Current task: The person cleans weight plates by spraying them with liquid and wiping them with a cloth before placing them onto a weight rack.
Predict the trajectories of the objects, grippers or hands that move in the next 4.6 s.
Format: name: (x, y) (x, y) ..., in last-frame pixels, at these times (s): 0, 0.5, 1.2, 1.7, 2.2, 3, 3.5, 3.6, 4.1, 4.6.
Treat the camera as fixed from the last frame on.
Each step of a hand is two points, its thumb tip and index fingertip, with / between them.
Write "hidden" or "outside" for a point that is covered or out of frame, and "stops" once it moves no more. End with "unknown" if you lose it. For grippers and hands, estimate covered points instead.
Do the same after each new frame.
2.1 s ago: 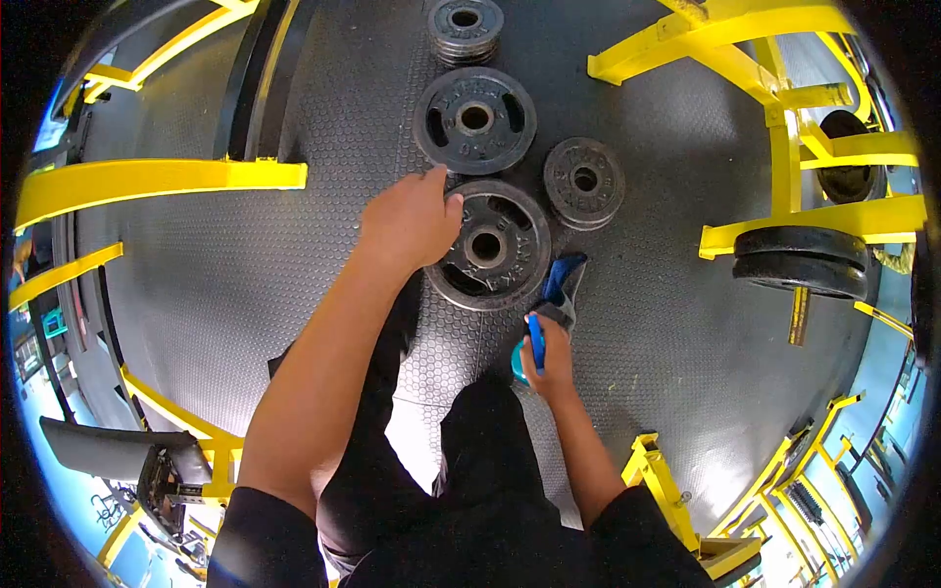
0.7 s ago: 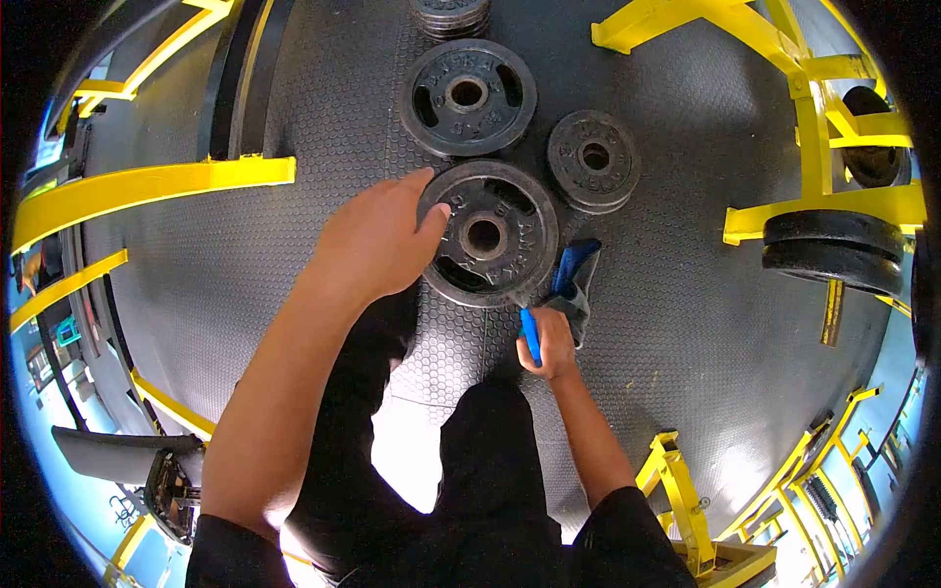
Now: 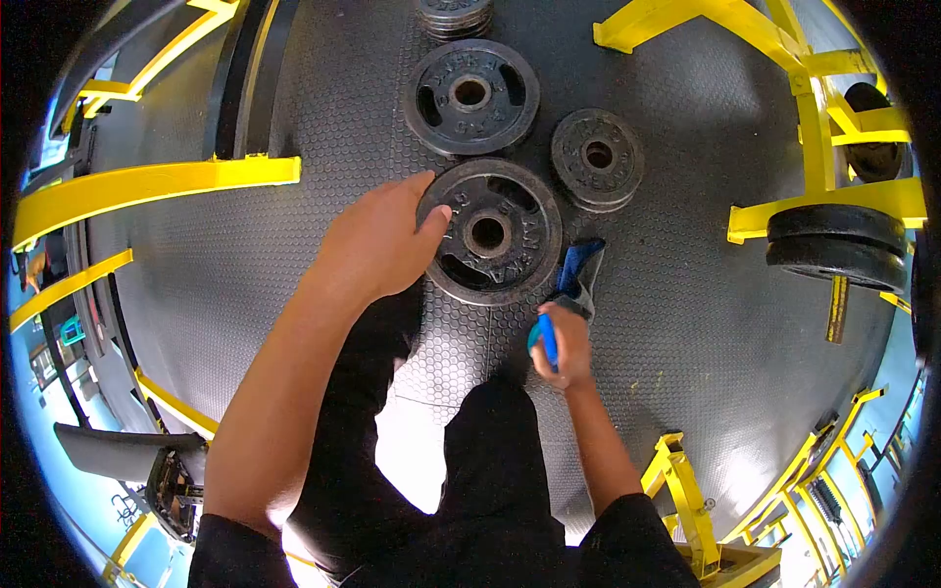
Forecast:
blue spray bottle: (543, 341) (648, 291) stops
blue and grey cloth: (578, 276) (578, 276) (581, 295) (554, 302) (511, 252) (492, 263) (480, 227) (482, 230) (485, 259) (503, 222)
left hand: (441, 210)/(419, 179) (516, 346)/(522, 315) (585, 321)/(579, 312) (564, 362)/(560, 346) (444, 280)/(413, 255) (408, 247)/(423, 269) (398, 248)/(416, 254) (401, 246)/(417, 257) (397, 241)/(395, 224) (405, 236)/(390, 224)
right hand: (531, 346)/(540, 317) (639, 289)/(670, 286) (597, 350)/(614, 336) (531, 319)/(551, 293) (496, 267)/(530, 230) (451, 301)/(467, 262) (441, 217)/(465, 173) (452, 205)/(483, 168) (455, 313)/(462, 273) (484, 174)/(508, 153)

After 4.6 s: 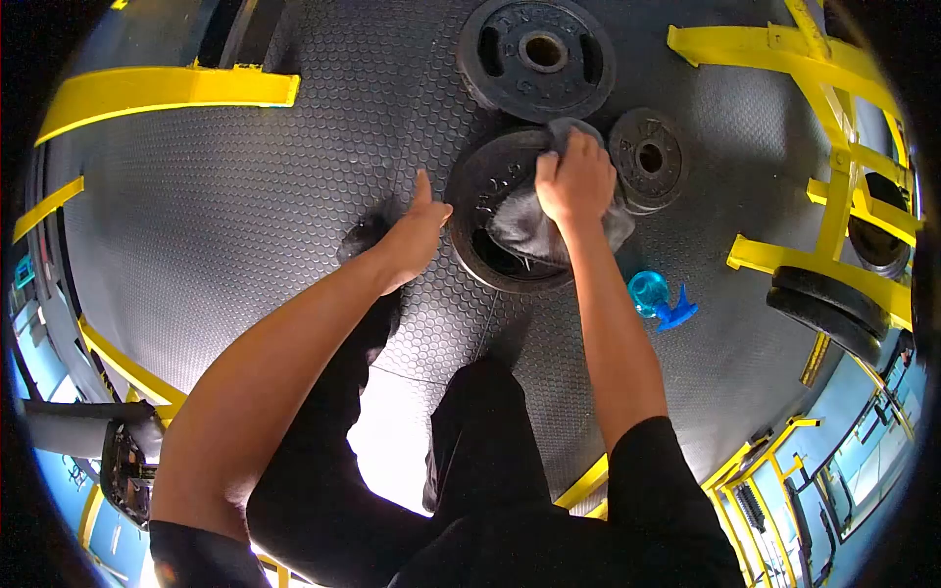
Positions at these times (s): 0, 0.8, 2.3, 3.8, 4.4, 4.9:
large black weight plate with grip slots: (526, 209) (526, 209) (526, 209) (540, 269) (540, 201) (531, 211)
blue and grey cloth: (556, 209) (532, 180) (526, 322) (546, 324) stops
left hand: (447, 203)/(417, 180) (440, 195)/(424, 171) (462, 278)/(485, 259) (465, 283)/(475, 242) (495, 162)/(495, 121) (486, 175)/(479, 138)
right hand: (546, 149)/(574, 133) (512, 156)/(543, 126) (533, 351)/(547, 335) (599, 327)/(591, 290) (599, 216)/(623, 183) (589, 218)/(607, 194)

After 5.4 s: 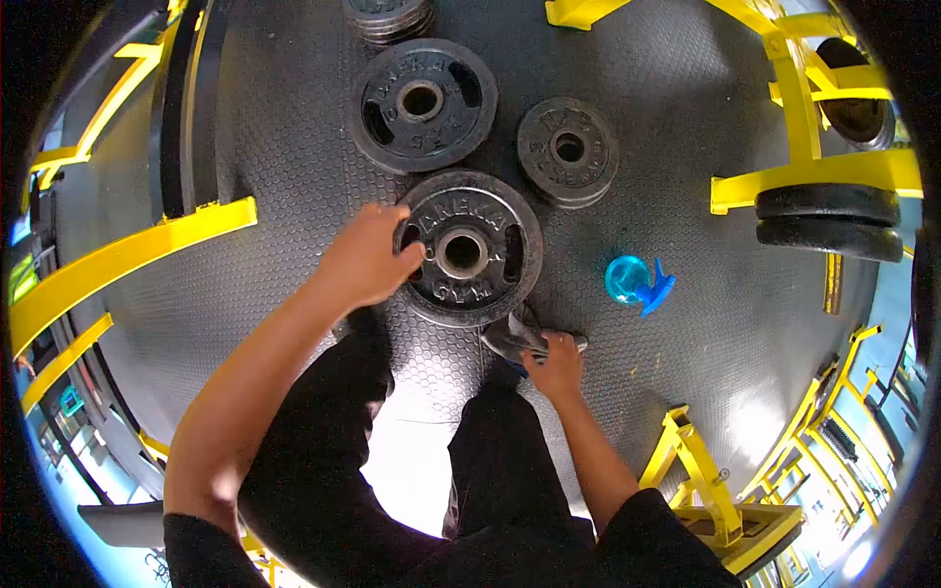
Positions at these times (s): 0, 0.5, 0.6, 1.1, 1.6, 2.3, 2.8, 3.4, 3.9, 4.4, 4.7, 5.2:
blue spray bottle: (635, 282) (631, 285) (604, 306) (480, 379) (594, 319) (612, 296) stops
blue and grey cloth: (522, 340) (522, 340) (522, 340) (522, 340) (522, 340) (544, 347) (528, 366) (495, 395) (502, 329) (426, 279) (440, 290) (484, 278)
left hand: (411, 247)/(393, 202) (503, 393)/(483, 348) (495, 380)/(482, 335) (393, 310)/(386, 267) (427, 342)/(422, 305) (500, 346)/(495, 337) (562, 415)/(560, 396) (545, 456)/(537, 436) (380, 271)/(375, 269) (366, 269)/(385, 275) (374, 263)/(390, 280) (399, 267)/(382, 270)
right hand: (534, 351)/(553, 333) (612, 294)/(646, 279) (592, 314)/(619, 290) (475, 360)/(479, 345) (594, 306)/(623, 287) (562, 369)/(578, 349) (550, 353)/(538, 338) (537, 384)/(508, 373) (535, 316)/(511, 286) (403, 284)/(407, 250) (416, 308)/(419, 274) (478, 286)/(497, 247)

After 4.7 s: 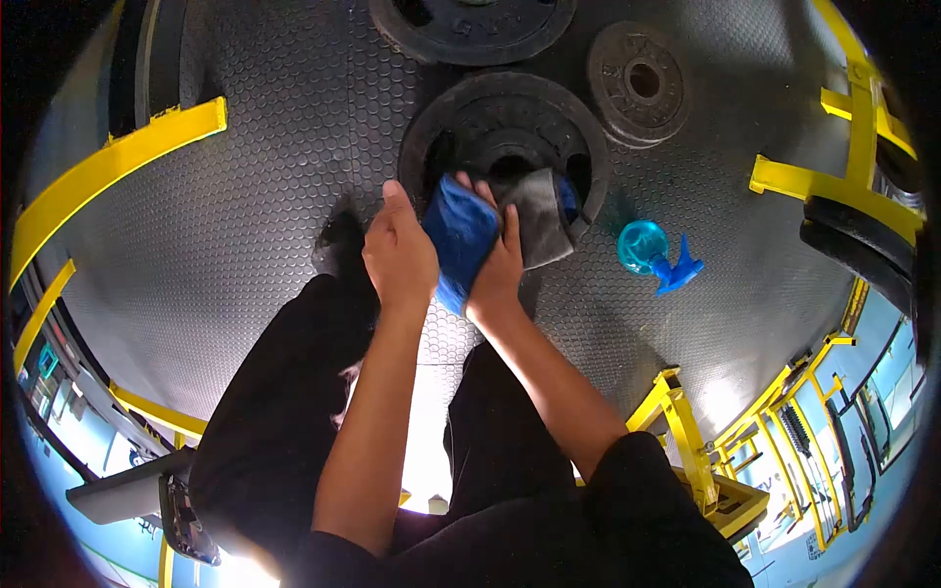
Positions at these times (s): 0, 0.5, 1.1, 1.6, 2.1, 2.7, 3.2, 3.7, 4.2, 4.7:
large black weight plate with grip slots: (506, 165) (506, 165) (506, 165) (506, 165) (506, 165) (506, 165) (506, 165) (503, 184) outside hidden
blue and grey cloth: (493, 228) (562, 218) (469, 186) (456, 191) (558, 227) (404, 279) (461, 289) stops
left hand: (392, 179)/(405, 201) (429, 187)/(395, 188) (378, 198)/(411, 203) (333, 207)/(406, 195) (402, 199)/(408, 193) (416, 202)/(401, 190) (434, 208)/(399, 169) (425, 177)/(384, 154) outside/(159, 566) unknown
right hand: (437, 241)/(445, 197) (519, 221)/(550, 175) (414, 204)/(416, 149) (421, 189)/(392, 145) (540, 224)/(605, 198) (421, 277)/(431, 225) (552, 272)/(587, 253) (563, 215)/(598, 204) outside unknown

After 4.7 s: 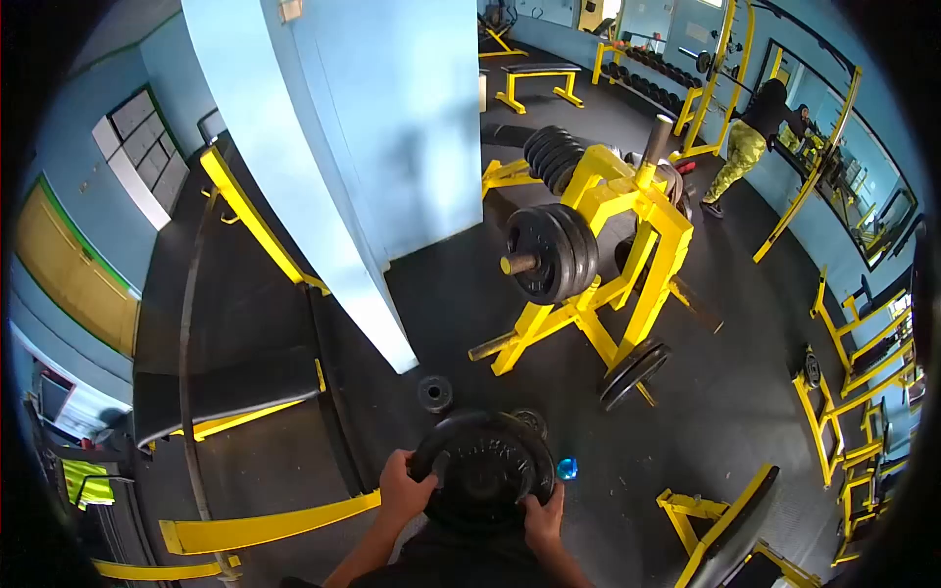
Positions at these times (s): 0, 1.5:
large black weight plate with grip slots: (482, 473) (504, 260)
left hand: (435, 475)/(414, 458) (487, 268)/(476, 261)
right hand: (530, 495)/(547, 479) (535, 277)/(557, 262)

